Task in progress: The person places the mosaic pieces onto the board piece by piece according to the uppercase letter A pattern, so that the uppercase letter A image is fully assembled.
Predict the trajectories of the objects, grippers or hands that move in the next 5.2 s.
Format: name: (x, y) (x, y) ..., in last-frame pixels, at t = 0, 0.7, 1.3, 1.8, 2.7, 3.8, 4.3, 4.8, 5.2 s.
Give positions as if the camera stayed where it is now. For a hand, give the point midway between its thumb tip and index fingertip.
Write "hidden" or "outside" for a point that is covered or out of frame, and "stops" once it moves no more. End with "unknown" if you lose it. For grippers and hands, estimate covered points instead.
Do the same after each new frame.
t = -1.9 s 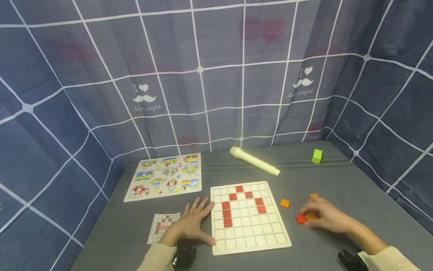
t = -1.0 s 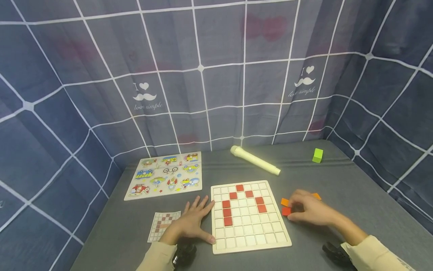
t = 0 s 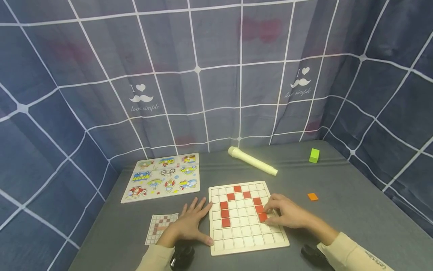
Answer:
orange square mosaic tile: (313, 196) (313, 196) (313, 196) (313, 196) (313, 197) (312, 197) (312, 198) (309, 196) (295, 195)
right hand: (264, 221) (263, 221) (265, 219) (308, 201) (316, 198) (314, 201) (316, 202) (311, 200) (298, 200)

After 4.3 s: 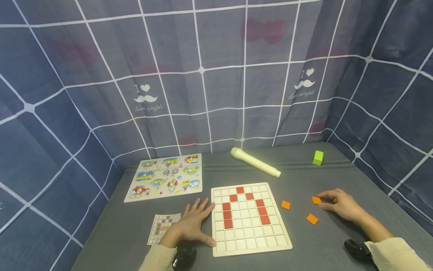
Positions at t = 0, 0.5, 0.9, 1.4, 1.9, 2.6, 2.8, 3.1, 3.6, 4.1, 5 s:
orange square mosaic tile: (316, 200) (312, 199) (298, 197) (272, 202) (248, 209) (237, 214) stops
right hand: (319, 204) (315, 203) (301, 203) (274, 207) (248, 214) (237, 218) (237, 218) (237, 219) (236, 219) (236, 219) (257, 209)

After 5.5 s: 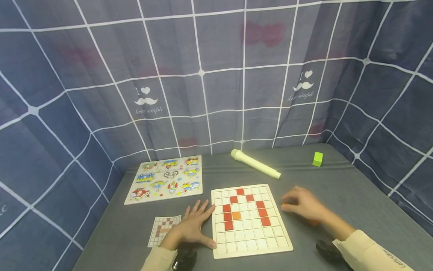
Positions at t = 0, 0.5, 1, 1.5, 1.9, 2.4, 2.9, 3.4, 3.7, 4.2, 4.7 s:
orange square mosaic tile: hidden (286, 206) (286, 206) (286, 205) (286, 206) (287, 205) (285, 203) (279, 202) (267, 205) (252, 209) (246, 213)
right hand: (282, 206) (287, 209) (287, 210) (287, 210) (287, 211) (288, 211) (288, 209) (281, 208) (269, 210) (253, 214) (247, 217)

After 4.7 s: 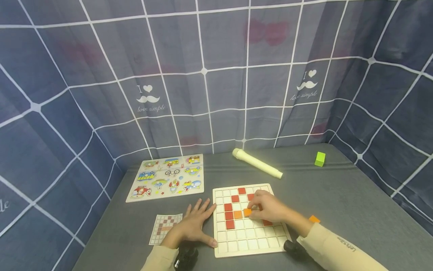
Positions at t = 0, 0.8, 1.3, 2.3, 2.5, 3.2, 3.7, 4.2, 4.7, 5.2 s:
right hand: (249, 216) (248, 217) (247, 218) (264, 215) (270, 215) (300, 221) (311, 225) (319, 227) (318, 227) (313, 224)

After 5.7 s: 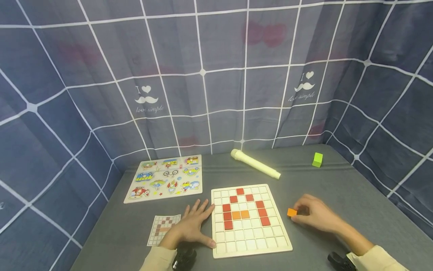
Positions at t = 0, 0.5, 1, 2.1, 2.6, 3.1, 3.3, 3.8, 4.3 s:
orange square mosaic tile: (292, 212) (273, 210) (261, 210) (255, 211) stops
right hand: (294, 218) (274, 215) (262, 215) (255, 215) stops

